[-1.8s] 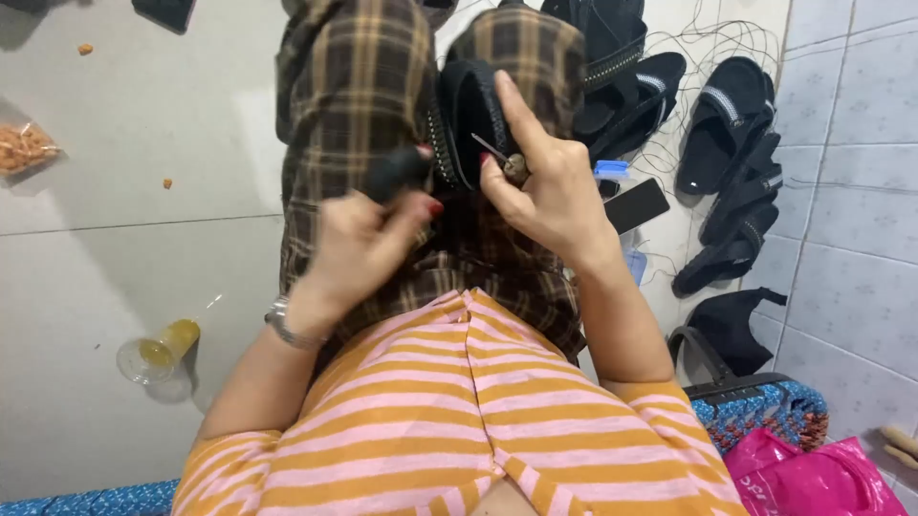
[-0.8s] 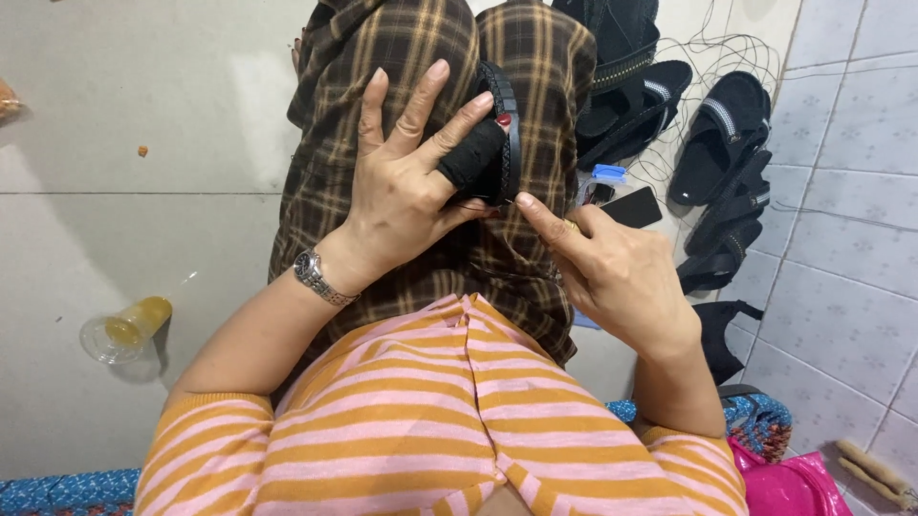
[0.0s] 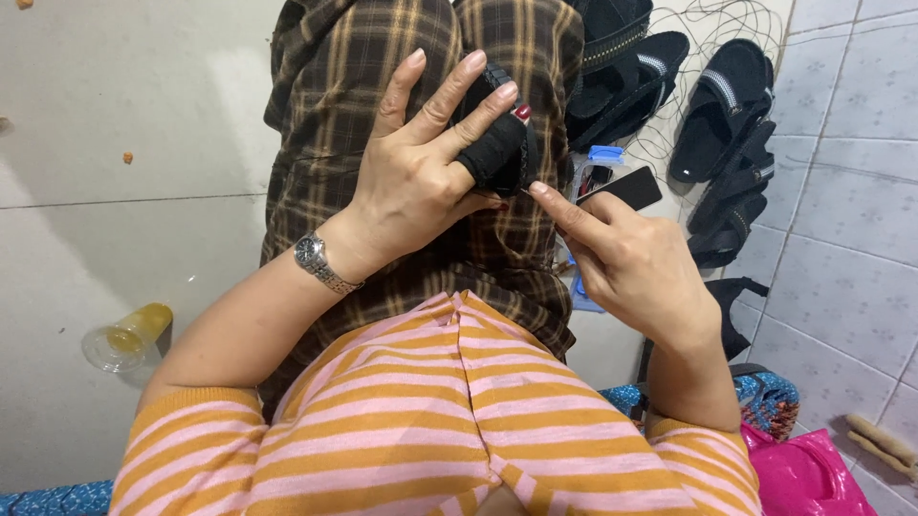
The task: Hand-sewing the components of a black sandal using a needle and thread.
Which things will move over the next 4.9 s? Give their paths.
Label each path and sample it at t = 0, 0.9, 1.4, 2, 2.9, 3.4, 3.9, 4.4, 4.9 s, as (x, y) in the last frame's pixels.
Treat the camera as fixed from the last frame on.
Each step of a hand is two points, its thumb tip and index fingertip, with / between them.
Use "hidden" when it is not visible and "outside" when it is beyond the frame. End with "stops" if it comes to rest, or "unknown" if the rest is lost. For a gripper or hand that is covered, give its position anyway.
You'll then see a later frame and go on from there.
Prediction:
black sandal: (502, 132) (500, 128) (485, 144) (485, 144) (481, 144) (492, 148) (470, 146) stops
wooden-handled sewing awl: (577, 215) (562, 215) (557, 238) (539, 233) (566, 269) (613, 251) (805, 255) (531, 247) (513, 301)
thin black sewing thread: hidden hidden hidden (493, 215) (508, 249) (535, 244) (198, 113) (484, 224) (472, 267)
left hand: (513, 181)/(508, 131) (523, 179)/(499, 132) (465, 226)/(452, 228) (480, 246)/(489, 226) (482, 217)/(485, 180) (492, 217)/(489, 191) (82, 79)/outside (468, 209)/(455, 205) (474, 231)/(446, 222)
right hand: (575, 234)/(537, 189) (547, 217)/(523, 190) (534, 243)/(527, 228) (541, 243)/(526, 224) (520, 283)/(534, 256) (585, 245)/(571, 238) (858, 281)/(806, 271) (491, 236)/(496, 236) (495, 296)/(482, 295)

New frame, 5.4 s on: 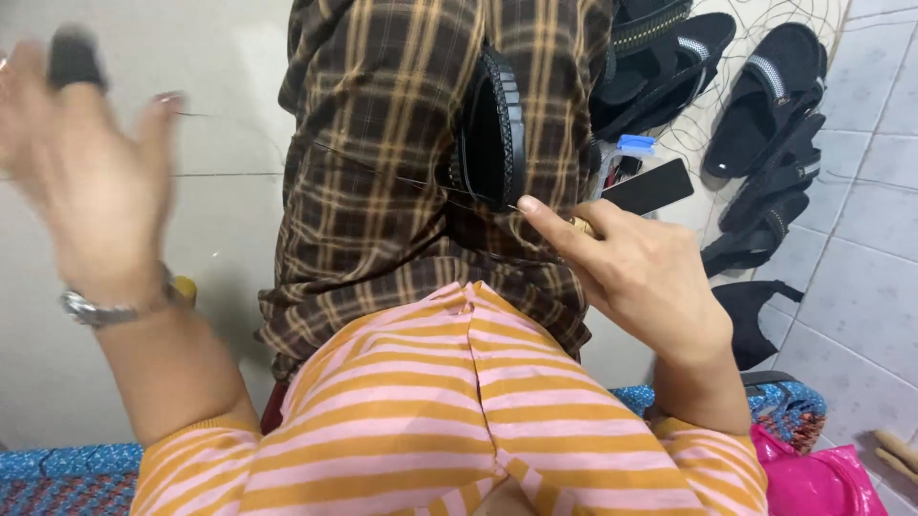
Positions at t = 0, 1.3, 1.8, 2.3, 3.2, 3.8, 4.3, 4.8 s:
black sandal: (489, 132) (510, 127) (493, 153) (493, 153) (507, 146) (490, 145) (481, 143) (481, 143)
wooden-handled sewing awl: (577, 225) (580, 209) (546, 255) (597, 277) (623, 279) (580, 269) (532, 271) (699, 235)
thin black sewing thread: (387, 172) hidden hidden (522, 242) (562, 250) (520, 247) (491, 237) (497, 228)
left hand: (187, 119)/(116, 115) (535, 174)/(514, 130) (468, 277)/(472, 256) (495, 247)/(504, 224) (521, 220)/(533, 223) (493, 237)/(486, 196) (429, 223)/(417, 198) (393, 200)/(391, 194)
right hand: (579, 234)/(528, 206) (578, 237)/(541, 187) (539, 265)/(541, 243) (602, 300)/(563, 251) (587, 271)/(594, 271) (557, 262)/(537, 257) (531, 254)/(518, 242) (693, 218)/(702, 195)

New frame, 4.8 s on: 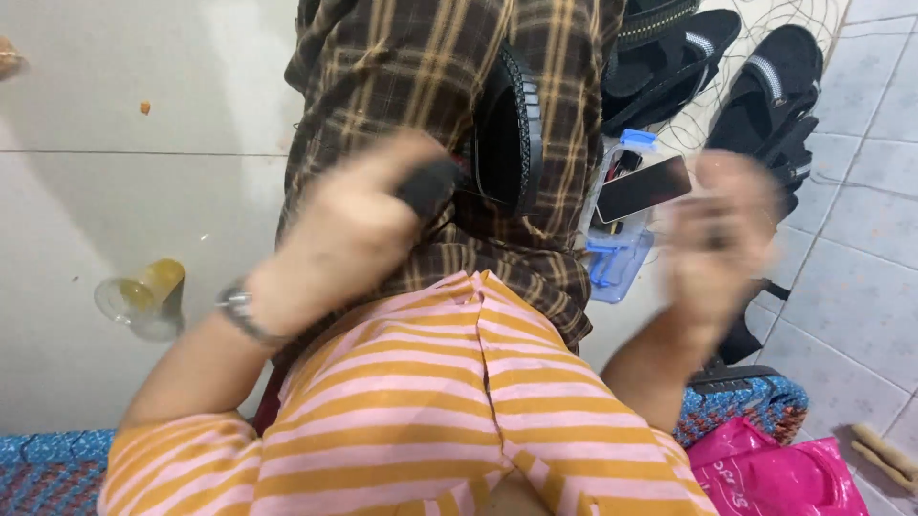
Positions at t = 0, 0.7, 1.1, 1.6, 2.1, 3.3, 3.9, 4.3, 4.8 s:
black sandal: (505, 126) (505, 126) (505, 126) (505, 126) (531, 129) (517, 139) (507, 153) (524, 148) (503, 150)
wooden-handled sewing awl: (706, 232) (573, 229) (606, 296) (585, 231) (614, 222) (587, 242) (554, 252) (612, 273) (606, 290)
thin black sewing thread: (509, 218) (517, 207) (268, 180) (504, 213) (528, 211) hidden (517, 234) (555, 237) (532, 252)
left hand: (405, 187)/(403, 180) (494, 158)/(473, 182) (182, 111)/(229, 116) (489, 246)/(494, 101) (538, 215)/(531, 137) (517, 234)/(503, 174) (499, 246)/(502, 224) (491, 230)/(500, 193) (502, 234)/(503, 199)
right hand: (699, 216)/(710, 193) (533, 209)/(534, 216) (586, 313)/(540, 281) (578, 242)/(534, 205) (611, 244)/(559, 199) (565, 254)/(545, 209) (562, 261)/(546, 239) (618, 299)/(584, 251) (560, 282)/(566, 274)

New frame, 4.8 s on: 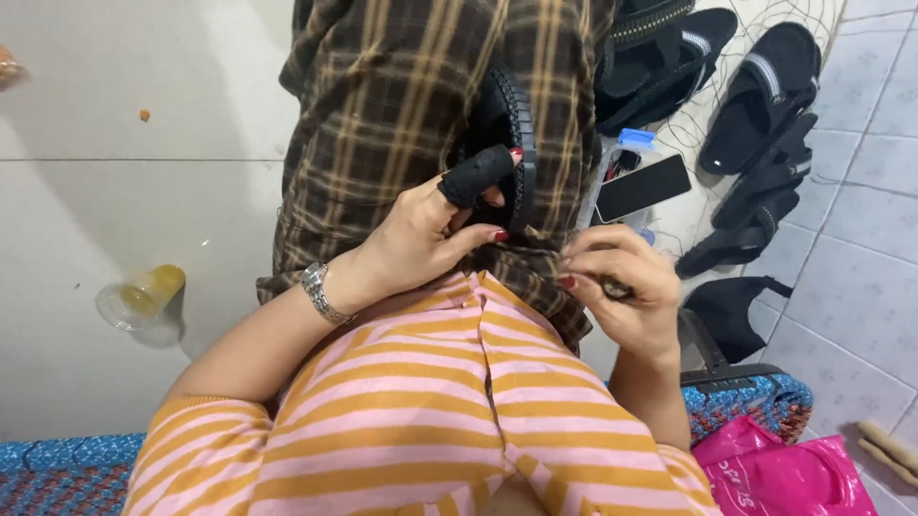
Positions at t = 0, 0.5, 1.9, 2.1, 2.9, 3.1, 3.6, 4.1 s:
black sandal: (502, 146) (508, 140) (508, 137) (508, 137) (508, 137) (508, 137) (508, 137) (529, 144)
wooden-handled sewing awl: (610, 285) (611, 286) (548, 275) (849, 257) (567, 238) (562, 283) (576, 240) (600, 247)
thin black sewing thread: (534, 248) (535, 250) (475, 236) (484, 230) (518, 208) (508, 245) (407, 192) hidden
left hand: (503, 231)/(503, 195) (511, 226)/(513, 188) (414, 228)/(404, 217) (106, 84)/(64, 93) (493, 169)/(466, 190) (482, 189)/(473, 206) (238, 100)/(169, 48) (538, 231)/(522, 154)
right hand: (563, 278)/(568, 270) (556, 288)/(552, 290) (555, 260)/(544, 248) (833, 249)/(832, 244) (528, 217)/(528, 229) (514, 274)/(508, 271) (569, 250)/(529, 219) (591, 266)/(554, 213)

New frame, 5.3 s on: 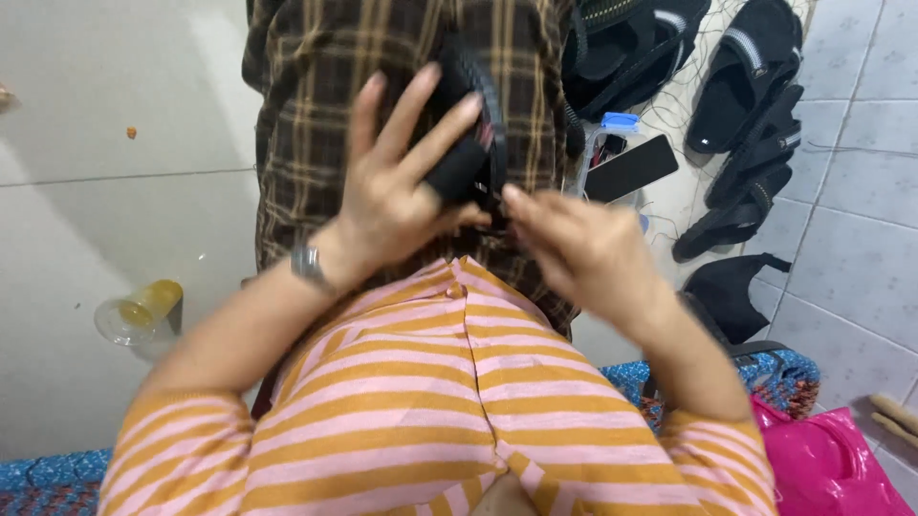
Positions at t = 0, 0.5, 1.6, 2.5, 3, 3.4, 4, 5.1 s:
black sandal: (473, 129) (464, 138) (463, 138) (457, 146) (443, 104) (464, 72) (462, 86) (462, 86)
wooden-handled sewing awl: (545, 225) (523, 234) (560, 266) (821, 227) (505, 184) (528, 137) (526, 212) (547, 209)
thin black sewing thread: hidden hidden (494, 239) (433, 209) (445, 206) (456, 203) (473, 199) hidden
left hand: (489, 219)/(462, 162) (452, 272)/(470, 263) (475, 223)/(474, 195) (74, 116)/(27, 110) (485, 220)/(445, 220) (477, 203)/(456, 183) (455, 187)/(425, 208) (450, 226)/(416, 75)
right hand: (519, 227)/(510, 197) (524, 241)/(511, 224) (505, 263)/(506, 264) (843, 209)/(842, 220) (501, 139)/(483, 98) (509, 102)/(517, 37) (481, 198)/(487, 211) (533, 222)/(500, 187)

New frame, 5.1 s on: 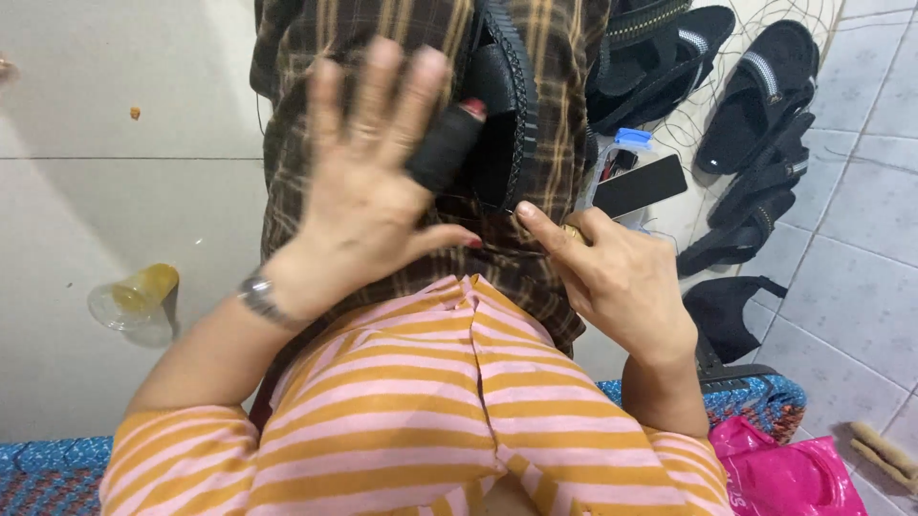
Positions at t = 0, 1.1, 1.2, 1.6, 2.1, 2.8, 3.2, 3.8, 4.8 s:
wooden-handled sewing awl: (571, 232) (577, 223) (580, 231) (557, 238) (621, 273) (611, 271) (613, 252) (868, 274) (546, 274)
thin black sewing thread: hidden hidden hidden hidden (542, 239) (537, 243) (538, 240) hidden (504, 250)
left hand: (469, 240)/(452, 88) (541, 208)/(531, 121) (544, 210)/(501, 152) (488, 260)/(491, 226) (505, 232)/(517, 203) (513, 212)/(520, 173) (487, 218)/(490, 195) (253, 91)/(204, 45) (506, 236)/(464, 223)
right hand: (554, 243)/(526, 207) (566, 228)/(543, 193) (557, 227)/(541, 193) (554, 248)/(546, 226) (617, 290)/(583, 249) (554, 271)/(552, 273) (577, 251)/(563, 245) (870, 256)/(871, 222) (525, 280)/(515, 247)

